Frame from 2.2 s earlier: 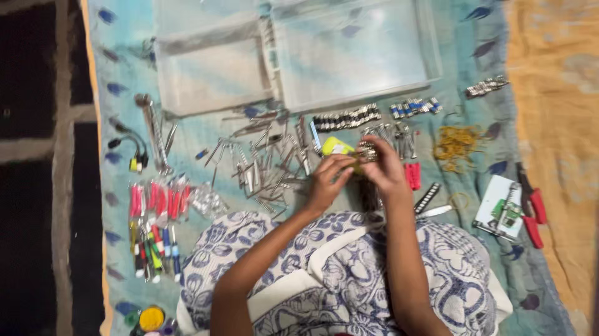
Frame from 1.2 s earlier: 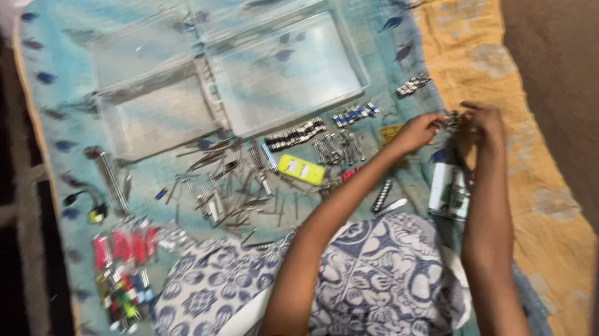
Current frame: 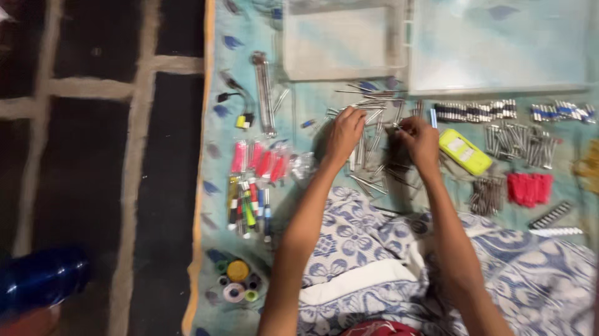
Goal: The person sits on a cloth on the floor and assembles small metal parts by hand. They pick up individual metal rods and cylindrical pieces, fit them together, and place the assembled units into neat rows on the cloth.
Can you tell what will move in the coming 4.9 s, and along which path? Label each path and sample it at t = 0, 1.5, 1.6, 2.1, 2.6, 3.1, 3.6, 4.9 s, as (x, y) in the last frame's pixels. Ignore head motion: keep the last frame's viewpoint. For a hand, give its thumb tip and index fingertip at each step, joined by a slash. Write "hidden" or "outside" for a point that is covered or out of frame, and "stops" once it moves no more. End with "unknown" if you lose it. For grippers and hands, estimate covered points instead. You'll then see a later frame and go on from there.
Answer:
blue-banded metal connector: (308, 123) (297, 124) (319, 124) (429, 124) (537, 123) hidden hidden hidden
left hand: (364, 120)/(364, 115) (292, 122)/(295, 120) (296, 122)/(297, 122) (480, 160)/(468, 157) (523, 129)/(522, 126) (421, 144)/(417, 142) (348, 157)/(346, 155) (396, 164)/(395, 166)
right hand: (399, 134)/(404, 125) (346, 146)/(344, 139) (337, 161)/(334, 151) (483, 169)/(486, 159) (557, 120)/(564, 116) (582, 115)/(577, 106) (418, 160)/(423, 161) (417, 166)/(416, 157)

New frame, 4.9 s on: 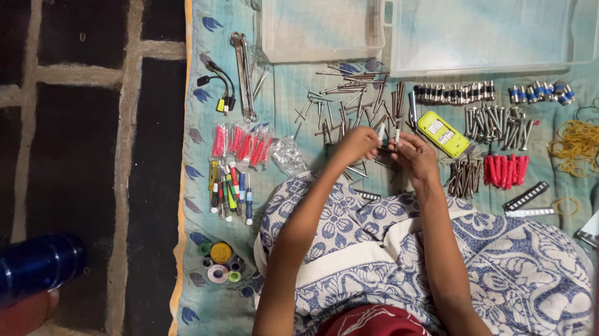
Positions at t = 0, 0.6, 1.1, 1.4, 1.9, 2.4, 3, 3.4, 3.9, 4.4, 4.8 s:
bunch of small white wall plugs: (397, 135) (397, 139) (413, 140) (392, 141) (394, 143) (401, 145) (411, 147) (406, 143) (388, 146) (390, 149) (392, 152)
left hand: (378, 142)/(378, 144) (394, 149)/(387, 149) (375, 140)/(380, 141) (375, 140)/(377, 142) (373, 126)/(373, 126) (363, 131)/(364, 132) (377, 148)/(378, 151) (373, 135)/(373, 134) (342, 128)/(344, 127) (324, 126)/(318, 121) (340, 126)/(332, 124)
right hand: (399, 145)/(399, 135) (399, 142)/(393, 138) (404, 143)/(402, 142) (385, 145)/(385, 138) (383, 143)/(388, 139) (379, 142)/(381, 134) (409, 121)/(415, 142) (401, 123)/(399, 132) (375, 144)/(379, 148) (359, 162)/(371, 157) (364, 157)/(363, 162)

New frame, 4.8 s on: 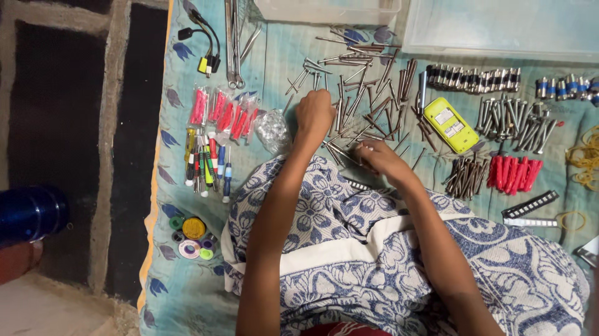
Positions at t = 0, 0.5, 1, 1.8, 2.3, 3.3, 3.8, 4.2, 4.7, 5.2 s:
left hand: (336, 113)/(327, 108) (339, 116)/(341, 114) (307, 79)/(312, 70) (316, 73)/(315, 71) (384, 141)/(381, 135) (301, 90)/(294, 89) (304, 95)/(299, 96) (315, 92)/(308, 97) (309, 81)/(305, 85) (316, 87)/(312, 90)
right hand: (359, 151)/(358, 156) (399, 114)/(401, 128) (394, 119)/(384, 126) (395, 116)/(384, 121) (404, 119)/(389, 119) (399, 122)/(388, 125) (397, 124)/(388, 126) stops

